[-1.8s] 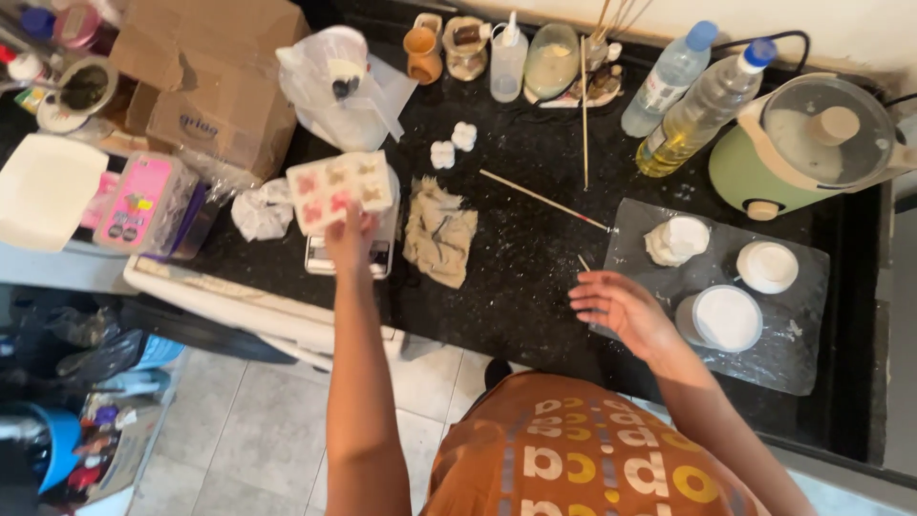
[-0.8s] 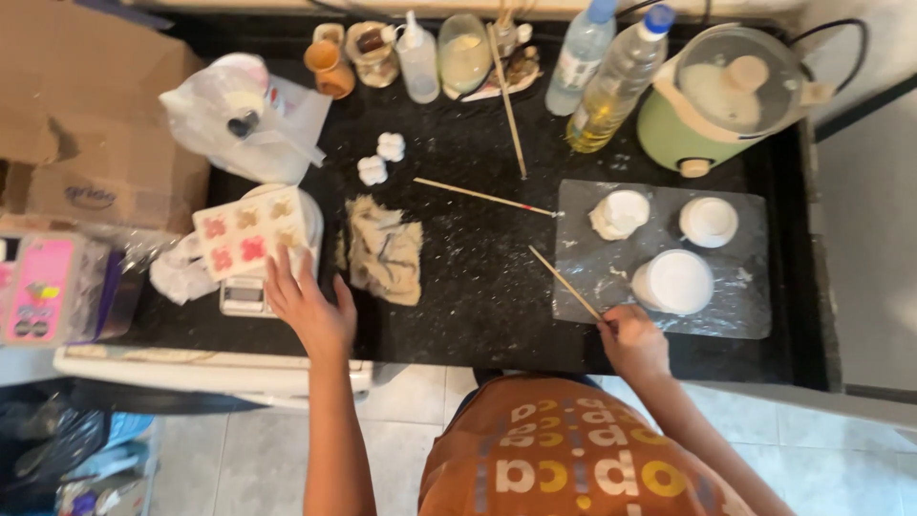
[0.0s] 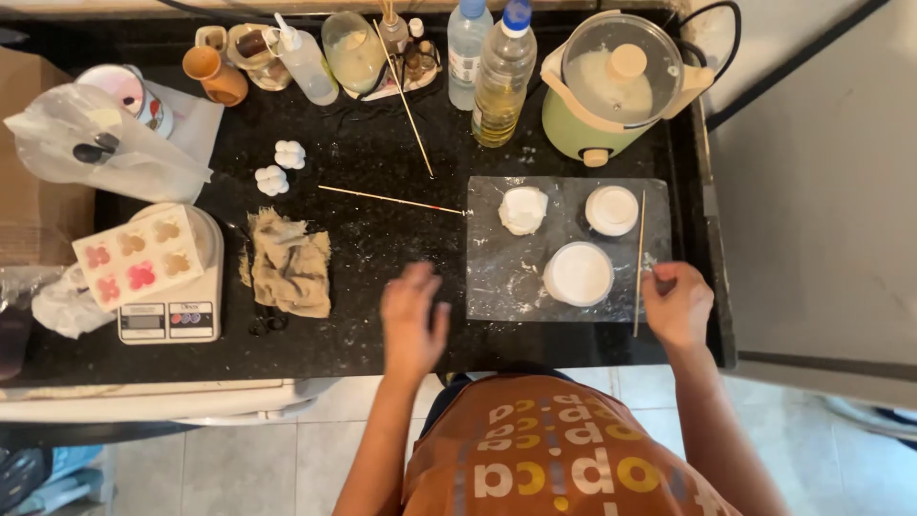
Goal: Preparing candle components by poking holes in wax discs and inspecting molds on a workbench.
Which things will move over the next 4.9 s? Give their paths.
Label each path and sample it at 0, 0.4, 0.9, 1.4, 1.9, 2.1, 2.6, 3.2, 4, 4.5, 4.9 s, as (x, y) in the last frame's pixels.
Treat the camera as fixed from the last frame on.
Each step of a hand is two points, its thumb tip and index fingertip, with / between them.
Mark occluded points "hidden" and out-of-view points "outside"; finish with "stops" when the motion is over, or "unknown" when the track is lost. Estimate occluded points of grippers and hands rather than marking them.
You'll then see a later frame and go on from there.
round white silicone mold with cast piece: (612, 211) (609, 209) (580, 266) (499, 288) (481, 304) (478, 302) (477, 319) (480, 327) (475, 297) (476, 305) (474, 313)
left hand: (443, 303)/(440, 280) (497, 324)/(487, 298) (535, 315)/(518, 263) (476, 313)/(462, 282) (451, 306)/(445, 299) (441, 304)/(442, 298) (458, 316)/(451, 300) (458, 322)/(462, 307) (443, 303)/(437, 285) (450, 301)/(449, 278) (453, 303)/(457, 281)
right hand: (649, 274)/(659, 273) (599, 239)/(621, 179) (565, 310)/(586, 220) (510, 292)/(505, 247) (483, 315)/(494, 260) (481, 313)/(492, 260) (480, 324)/(484, 267) (482, 328)/(479, 273) (468, 312)/(476, 255) (470, 324)/(468, 264) (472, 325)/(464, 252)

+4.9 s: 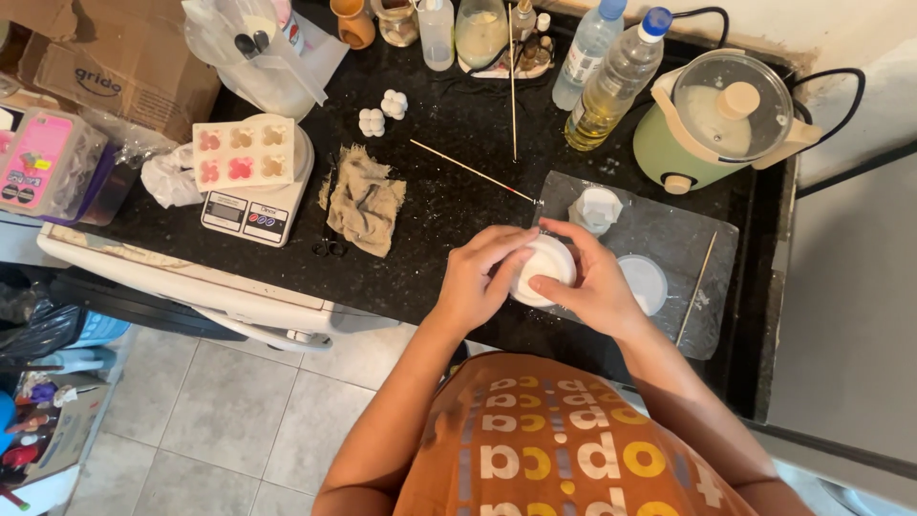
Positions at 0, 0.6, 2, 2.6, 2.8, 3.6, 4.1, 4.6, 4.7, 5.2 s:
round white silicone mold with cast piece: (542, 269) (539, 243) (536, 242) (536, 244) (540, 239) (549, 231) (550, 236) (543, 244) (545, 246) (542, 259)
left hand: (529, 250)/(539, 231) (516, 250)/(504, 220) (513, 241)/(514, 211) (521, 232)/(525, 201) (511, 221)/(525, 196) (540, 223)/(533, 203) (549, 235)/(537, 193) (542, 231)/(549, 195) (534, 223)/(550, 199) (543, 227)/(553, 218)
right hand: (533, 282)/(545, 216) (544, 249)/(555, 222) (535, 252)/(546, 220) (532, 258)/(541, 226) (532, 251)/(537, 219) (547, 235)/(553, 206) (544, 237)/(548, 221) (540, 249)/(544, 232) (544, 252)/(545, 235) (539, 261)/(538, 251)

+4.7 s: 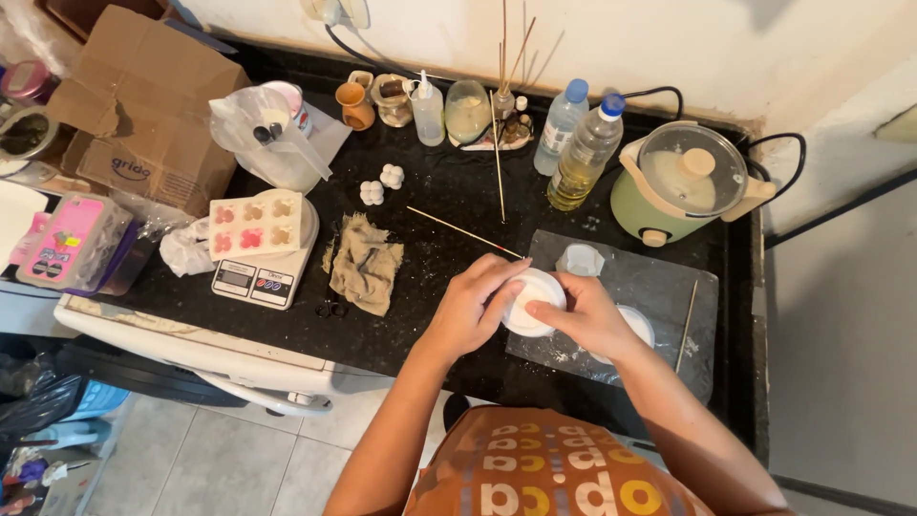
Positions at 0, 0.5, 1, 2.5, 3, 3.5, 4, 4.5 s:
round white silicone mold with cast piece: (532, 302) (529, 315) (534, 307) (511, 336) (515, 354) (519, 363) (536, 349) (538, 352)
left hand: (518, 283)/(531, 261) (526, 286)/(535, 277) (515, 304)/(505, 278) (507, 313)/(512, 315) (525, 334)/(531, 337) (529, 347)/(539, 346) (530, 347)/(538, 347) (534, 362)/(533, 350)
right hand: (532, 308)/(533, 292) (528, 316)/(527, 307) (532, 306)/(536, 287) (540, 331)/(512, 315) (543, 355)/(535, 344) (536, 365)/(536, 357) (540, 349)/(548, 347) (546, 356)/(556, 349)

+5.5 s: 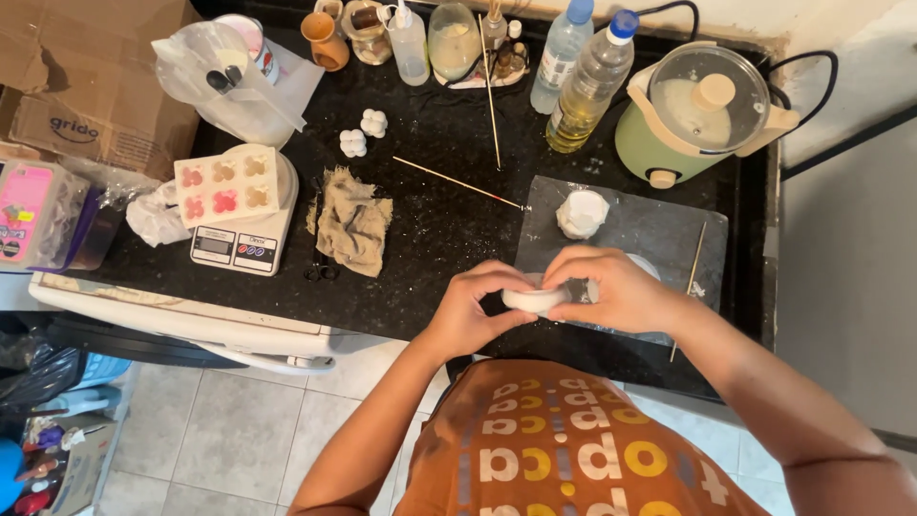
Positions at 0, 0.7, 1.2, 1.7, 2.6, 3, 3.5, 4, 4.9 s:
round white silicone mold with cast piece: (534, 297) (540, 310) (537, 311) (538, 304) (547, 267) (548, 280) (544, 284) (539, 283) (556, 251)
left hand: (536, 317)/(535, 289) (533, 340)/(541, 312) (525, 334)/(522, 321) (539, 345)/(503, 310) (547, 291)/(520, 292) (547, 293)/(520, 293) (524, 282)/(513, 289) (522, 283)/(519, 288) (528, 288)/(530, 284)
right hand: (551, 318)/(547, 294) (555, 345)/(562, 316) (555, 337)/(558, 317) (560, 340)/(575, 309) (559, 283)/(580, 278) (569, 279)/(583, 291) (563, 277)/(580, 292) (565, 277)/(575, 294) (575, 251)/(592, 269)

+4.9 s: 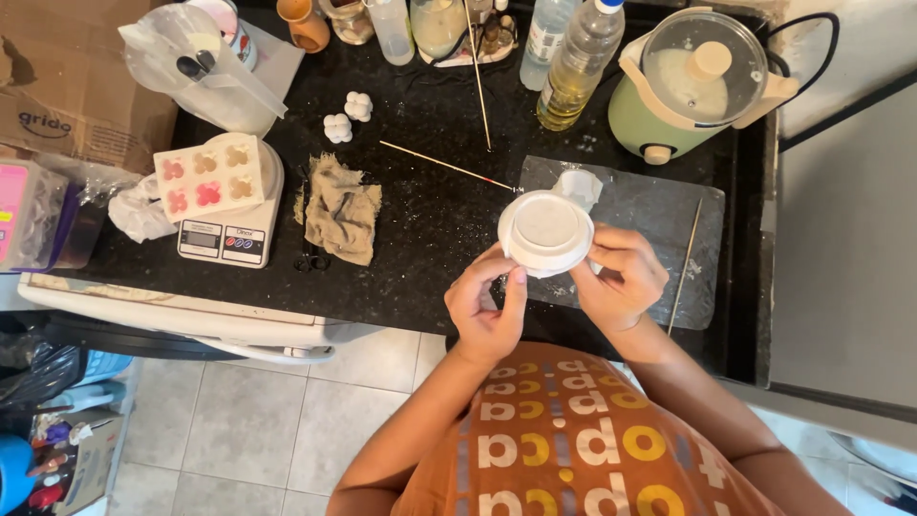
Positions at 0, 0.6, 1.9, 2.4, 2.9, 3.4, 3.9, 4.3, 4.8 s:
round white silicone mold with cast piece: (545, 232) (534, 225) (535, 234) (531, 245) (534, 245) (540, 223) stops
left hand: (516, 271)/(518, 267) (514, 255)/(487, 233) (505, 236)/(508, 219) (485, 235)/(495, 232) (494, 232)/(504, 228) (500, 237)/(503, 220) (507, 227)/(511, 212) (498, 221)/(506, 214) (520, 227)/(517, 197)
right hand: (564, 231)/(582, 249) (586, 219)/(559, 201) (527, 249)/(543, 197) (524, 262)/(533, 211) (540, 250)/(528, 203) (541, 224)/(542, 204) (535, 234)/(547, 203) (533, 236)/(548, 207) (537, 226)/(548, 199)

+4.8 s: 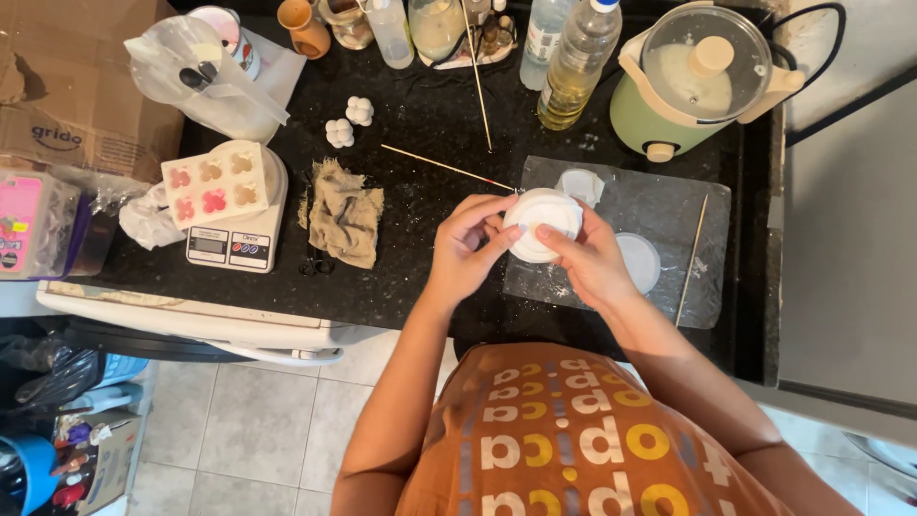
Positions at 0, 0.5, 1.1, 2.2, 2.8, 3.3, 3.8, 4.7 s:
round white silicone mold with cast piece: (542, 225) (544, 227) (547, 227) (543, 233) (546, 239) (548, 244) (544, 228) (517, 230)
left hand: (519, 229)/(516, 199) (507, 219)/(515, 208) (514, 225)/(517, 192) (510, 220)/(508, 213) (500, 219)/(509, 236) (502, 229)/(511, 250) (498, 225)/(512, 240) (490, 225)/(484, 210)
right hand: (538, 227)/(549, 199) (534, 234)/(550, 196) (547, 226)/(546, 197) (534, 240)/(547, 207) (551, 249)/(547, 206) (562, 246)/(540, 215) (543, 222)/(532, 210) (505, 231)/(518, 201)

